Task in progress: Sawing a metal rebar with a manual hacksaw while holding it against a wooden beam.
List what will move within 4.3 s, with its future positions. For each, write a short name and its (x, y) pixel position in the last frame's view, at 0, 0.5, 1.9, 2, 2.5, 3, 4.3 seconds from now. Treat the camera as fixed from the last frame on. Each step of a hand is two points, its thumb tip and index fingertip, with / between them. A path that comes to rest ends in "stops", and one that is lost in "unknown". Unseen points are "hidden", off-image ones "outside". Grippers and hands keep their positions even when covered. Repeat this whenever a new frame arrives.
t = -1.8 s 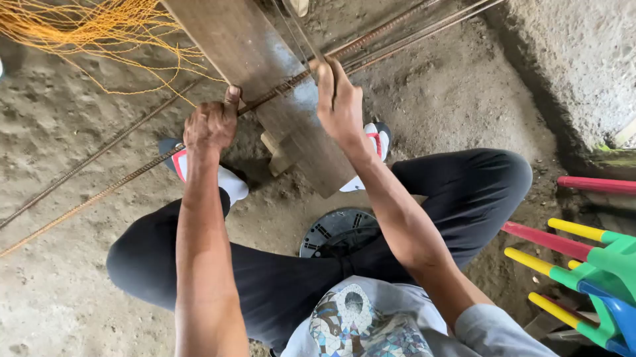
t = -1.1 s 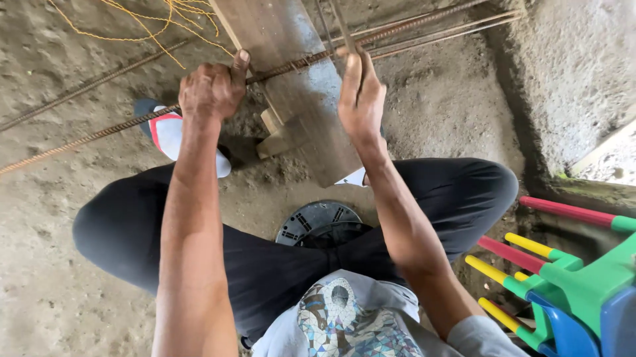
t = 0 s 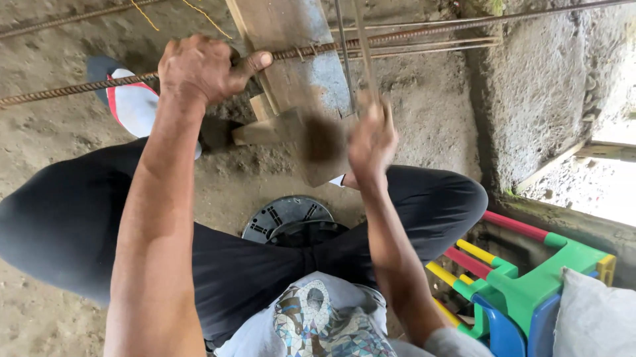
metal hacksaw: (360, 45) (360, 86) (353, 18) outside (355, 48) (363, 91) (374, 100)
left hand: (269, 53)/(214, 81) (268, 53)/(219, 72) (266, 54)/(219, 73) (269, 54)/(224, 76) (267, 53)/(222, 70) (262, 55)/(215, 74) (275, 60)/(224, 69)
right hand: (368, 115)/(375, 99) (385, 183)/(369, 196) (353, 120)/(380, 95) (364, 45)/(351, 36) (370, 147)/(369, 135) (388, 186)/(375, 166) (403, 188)/(387, 167)

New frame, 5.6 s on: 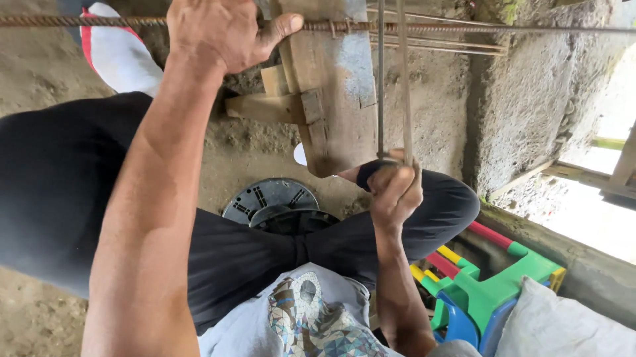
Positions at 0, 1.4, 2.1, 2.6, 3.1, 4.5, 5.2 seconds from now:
metal hacksaw: (399, 69) (405, 38) (410, 27) (404, 56) (401, 83) (412, 21) outside
left hand: (303, 18)/(238, 37) (299, 30)/(243, 40) (295, 36)/(243, 41) (297, 34)/(242, 41) (294, 35)/(238, 44) (298, 38)/(249, 40) (298, 37)/(252, 40)
right hand: (405, 165)/(384, 188) (418, 88)/(400, 77) (413, 66)/(403, 48) (400, 130)/(397, 112) (405, 180)/(392, 166) (412, 106)/(397, 88) (411, 55)/(394, 46)

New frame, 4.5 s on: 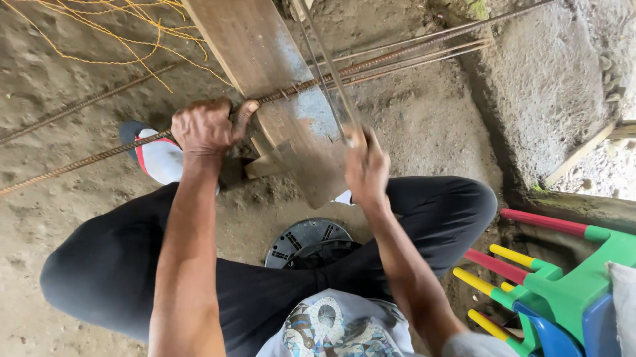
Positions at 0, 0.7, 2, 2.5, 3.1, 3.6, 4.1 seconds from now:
metal hacksaw: (328, 64) (322, 48) (325, 38) (340, 112) (340, 108) (325, 73) (309, 42)
left hand: (255, 105)/(222, 119) (254, 105)/(225, 118) (225, 94)/(219, 114) (222, 93)/(220, 114) (220, 94)/(218, 116) (247, 104)/(219, 118) (249, 105)/(222, 117)
right hand: (353, 126)/(342, 116) (335, 89)/(323, 87) (345, 111)/(340, 105) (374, 183)/(367, 170) (369, 190)/(367, 177) (358, 154)/(356, 143) (337, 97)/(325, 96)

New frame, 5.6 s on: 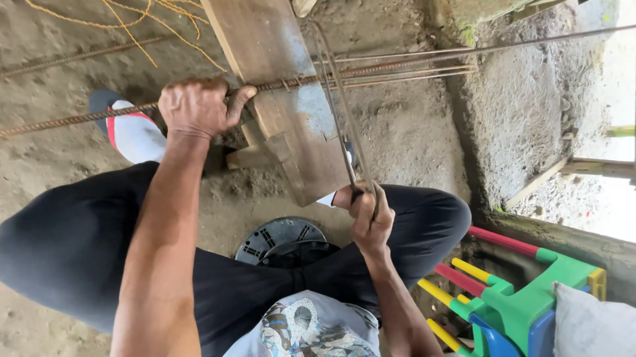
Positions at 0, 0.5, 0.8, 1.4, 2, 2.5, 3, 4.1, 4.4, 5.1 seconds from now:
metal hacksaw: (344, 104) (332, 52) (339, 82) (340, 101) (338, 57) (346, 44) (340, 72) (347, 105) (334, 42) (334, 39)
right hand: (368, 185)/(355, 176) (352, 127)/(343, 123) (351, 165)/(350, 156) (361, 178)/(354, 167) (356, 142)/(347, 133) (348, 101)/(344, 90) (353, 149)/(352, 135) (350, 137)/(343, 130) (345, 92)/(334, 87) (344, 90)/(332, 86)

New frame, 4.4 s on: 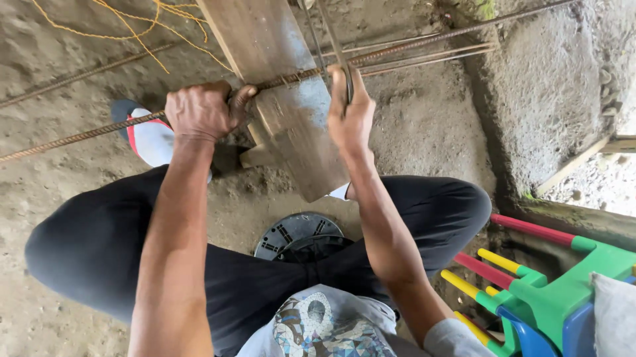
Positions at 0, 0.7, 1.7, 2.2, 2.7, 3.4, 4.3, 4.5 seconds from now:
metal hacksaw: (327, 34) (325, 31) (340, 95) (335, 78) (321, 28) (330, 52) (337, 61) (325, 22)
right hand: (342, 85)/(331, 81) (339, 83)/(327, 80) (366, 174)/(356, 170) (355, 166)/(348, 167) (339, 98)/(331, 97) (347, 138)/(340, 134) (357, 147)/(350, 140) (341, 81)/(332, 78)

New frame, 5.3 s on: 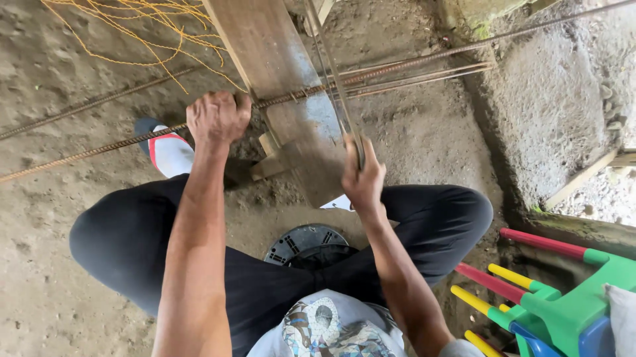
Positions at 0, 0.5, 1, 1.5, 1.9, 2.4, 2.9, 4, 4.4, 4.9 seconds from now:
metal hacksaw: (332, 71) (328, 46) (328, 44) (342, 93) (334, 68) (323, 33) (329, 54) (346, 114) (325, 43) (321, 41)
left hand: (237, 96)/(228, 111) (237, 96)/(228, 107) (235, 96)/(229, 111) (232, 91)/(230, 108) (233, 93)/(228, 110) (232, 90)/(228, 111) (236, 90)/(230, 110) (269, 105)/(236, 114) stops
right hand: (348, 149)/(344, 139) (342, 99)/(335, 95) (347, 110)/(340, 106) (360, 167)/(354, 161) (351, 145)/(347, 136) (340, 97)/(335, 92) (342, 131)/(346, 114) (366, 188)/(362, 181) (341, 111)/(337, 108) (345, 105)/(339, 106)

